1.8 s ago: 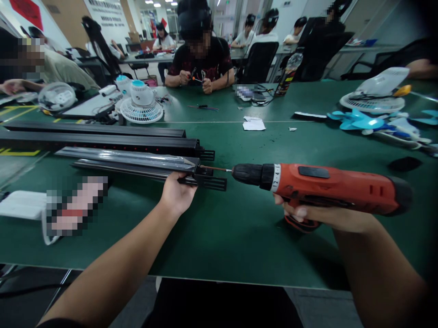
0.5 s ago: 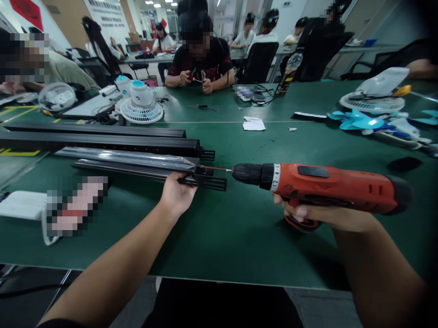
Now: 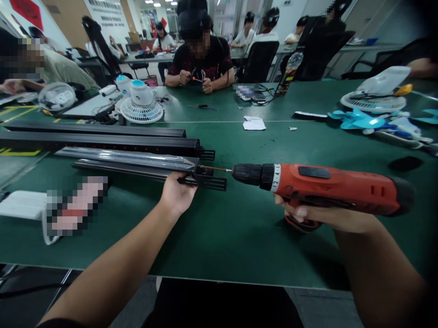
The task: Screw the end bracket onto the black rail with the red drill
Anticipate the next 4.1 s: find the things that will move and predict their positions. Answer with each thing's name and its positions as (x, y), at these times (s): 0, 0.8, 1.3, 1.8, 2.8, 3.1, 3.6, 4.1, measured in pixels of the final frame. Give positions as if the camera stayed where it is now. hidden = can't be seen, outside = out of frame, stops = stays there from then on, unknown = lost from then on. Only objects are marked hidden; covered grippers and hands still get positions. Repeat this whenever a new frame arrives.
red cordless drill: (319, 187) (319, 186) (319, 188) (319, 188) (319, 187) (317, 186) (314, 183) (310, 179)

